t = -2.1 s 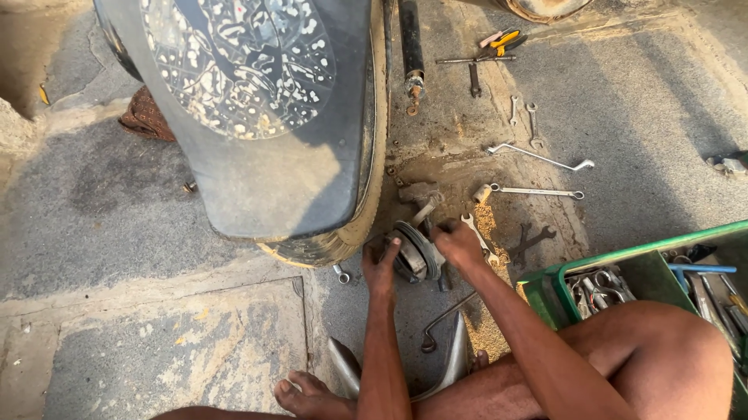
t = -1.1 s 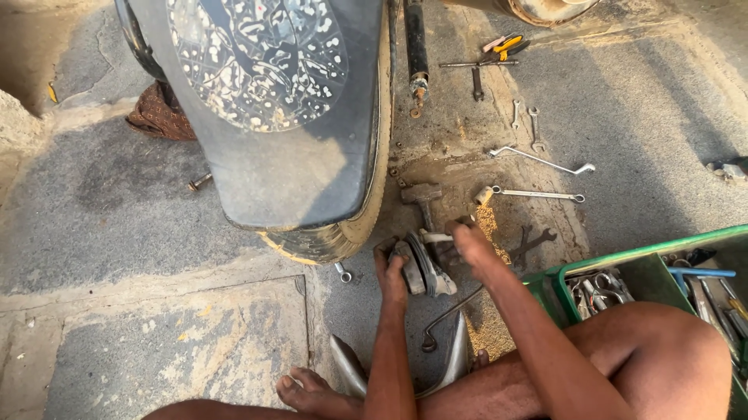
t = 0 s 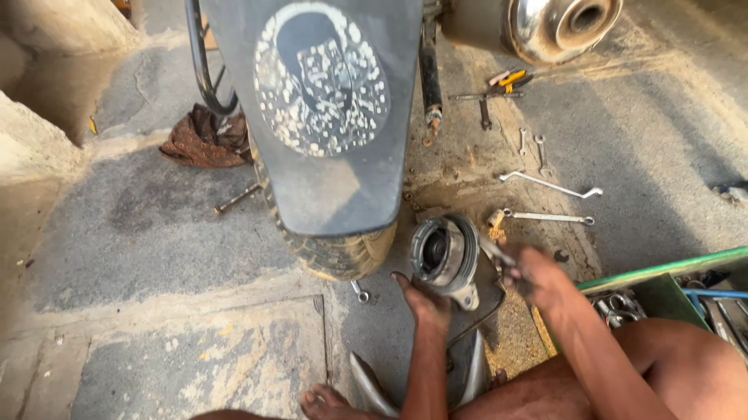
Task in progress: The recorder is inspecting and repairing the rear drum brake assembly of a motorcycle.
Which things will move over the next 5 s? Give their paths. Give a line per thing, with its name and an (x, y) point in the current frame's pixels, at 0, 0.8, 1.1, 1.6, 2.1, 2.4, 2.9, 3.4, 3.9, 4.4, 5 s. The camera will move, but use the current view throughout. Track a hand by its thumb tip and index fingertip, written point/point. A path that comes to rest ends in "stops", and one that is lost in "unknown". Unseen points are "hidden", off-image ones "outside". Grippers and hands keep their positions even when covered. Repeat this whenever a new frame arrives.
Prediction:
round metal drum brake panel with shoes and lever: (445, 252) (464, 263) (485, 272) (487, 280) (448, 276) (491, 289) (507, 306) (488, 300) (475, 293) (465, 286) (457, 283)
left hand: (394, 275)/(424, 256) (406, 260)/(432, 246) (420, 260)/(449, 252) (435, 269)/(460, 256) (393, 260)/(419, 248) (426, 264)/(464, 255) (454, 282)/(477, 275) (441, 285)/(462, 276) (435, 279)/(455, 270) (412, 287)/(433, 275) (425, 285)/(434, 272)
right hand: (506, 245)/(496, 244) (512, 270)/(486, 270) (521, 289)/(485, 289) (518, 288)/(490, 278) (509, 274)/(491, 293) (507, 275)/(476, 277) (489, 333)/(460, 333) (510, 346)/(486, 345) (517, 341)/(494, 341) (523, 326)/(499, 326) (520, 302)/(498, 306)

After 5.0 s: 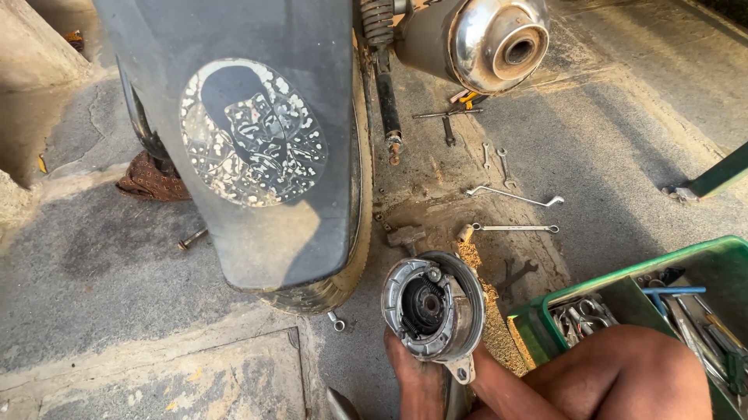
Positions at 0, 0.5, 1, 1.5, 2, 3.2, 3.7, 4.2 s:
round metal drum brake panel with shoes and lever: (434, 307) (442, 308) (410, 313) (418, 319) (410, 315) (402, 320) (397, 319) (410, 315)
left hand: (399, 316)/(408, 300) (404, 312)/(413, 298) (347, 308)/(369, 300) (355, 308)/(377, 306) (348, 312)/(369, 306) (350, 316)/(361, 302) (339, 318)/(355, 303) (346, 317)/(364, 307)
right hand: (498, 319)/(477, 324) (448, 354)/(427, 359) (476, 312)/(462, 309) (472, 313)/(454, 336) (465, 305)/(442, 310) (464, 301)/(477, 322) (452, 307)/(450, 330) (438, 336)/(464, 299)

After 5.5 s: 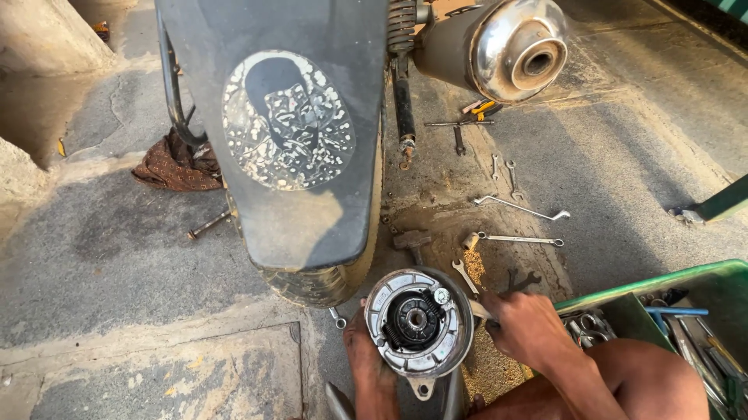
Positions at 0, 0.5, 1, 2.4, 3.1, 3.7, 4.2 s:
round metal drum brake panel with shoes and lever: (418, 321) (419, 330) (412, 345) (410, 353) (411, 354) (409, 349) (419, 348)
left hand: (362, 303)/(379, 299) (365, 300)/(383, 302) (361, 302)/(376, 310) (361, 303)/(376, 315) (363, 303)/(376, 315) (360, 300)/(375, 311) (370, 302)/(385, 315)
right hand: (503, 326)/(495, 310) (507, 338)/(496, 310) (512, 344)/(492, 320) (505, 349)/(489, 325) (508, 352)/(489, 325) (495, 350)/(487, 323) (493, 324)/(498, 313)

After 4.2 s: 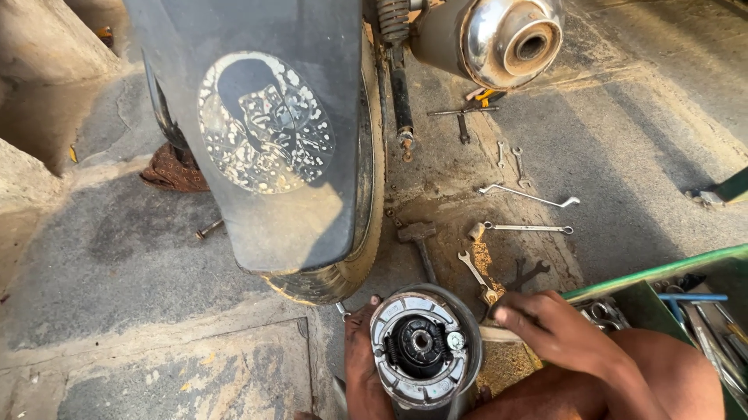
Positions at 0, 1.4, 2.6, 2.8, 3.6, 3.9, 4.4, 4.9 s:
round metal drum brake panel with shoes and lever: (424, 346) (432, 334) (435, 333) (436, 332) (411, 313) (412, 311) (418, 316) (436, 313)
left hand: (375, 302)/(390, 314) (379, 303)/(392, 308) (382, 304)/(394, 304) (383, 303)/(395, 305) (350, 309)/(367, 304) (352, 306)/(370, 303) (358, 305)/(372, 301) (375, 305)/(391, 292)
right hand: (498, 322)/(504, 310) (498, 284)/(521, 318) (503, 277)/(510, 301) (504, 277)/(514, 300) (483, 291)/(496, 305) (472, 300)/(467, 303) (470, 310)/(458, 332) (476, 293)/(465, 325)

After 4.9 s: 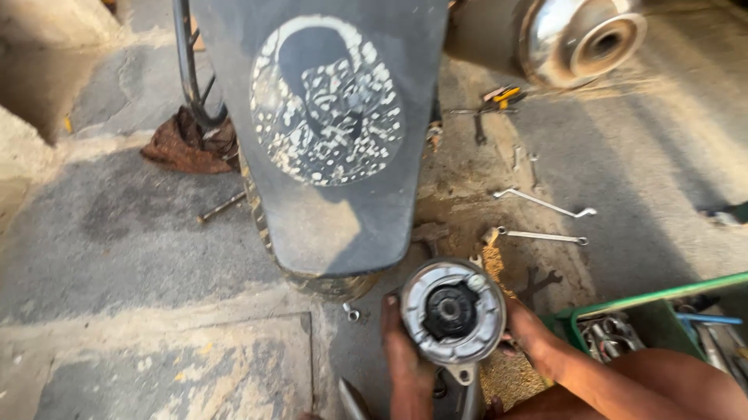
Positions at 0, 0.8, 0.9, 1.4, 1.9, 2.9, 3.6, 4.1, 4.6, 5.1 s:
round metal drum brake panel with shoes and lever: (453, 310) (458, 288) (464, 287) (443, 287) (443, 301) (443, 325) (447, 342) (456, 360) (460, 359) (483, 328)
left hand: (390, 300)/(407, 286) (400, 306)/(421, 293) (403, 303)/(431, 291) (386, 300)/(412, 295) (378, 299)/(407, 297) (381, 296)/(408, 312) (389, 301)/(410, 328) (404, 302)/(419, 334) (400, 307)/(419, 322) (440, 300)/(463, 305)
right hand: (496, 291)/(482, 324) (516, 287)/(500, 313) (519, 285)/(508, 313) (498, 289)/(491, 328) (504, 292)/(517, 332) (505, 324)/(531, 362) (508, 343)/(528, 370) (515, 374)/(563, 393) (530, 354)/(532, 332) (531, 277)/(551, 280)

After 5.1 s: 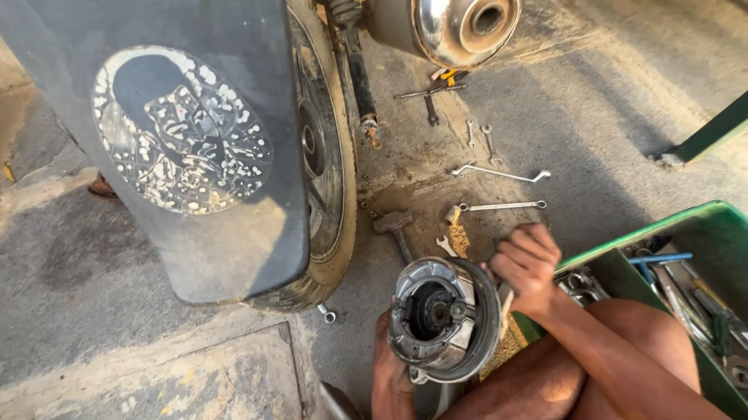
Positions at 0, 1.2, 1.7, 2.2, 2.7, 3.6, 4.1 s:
round metal drum brake panel with shoes and lever: (444, 318) (435, 310) (419, 304) (419, 295) (413, 299) stops
left hand: (402, 297)/(425, 298) (377, 300)/(403, 313) (359, 305)/(389, 315) (361, 312)/(389, 306) (358, 319)/(380, 308) (354, 315)/(381, 313) (351, 314)/(376, 312)
right hand: (481, 262)/(500, 262) (470, 302)/(483, 285) (467, 274)/(473, 270) (481, 258)/(490, 262) (480, 250)/(491, 260) (481, 296)/(476, 275) (474, 295)/(479, 279)

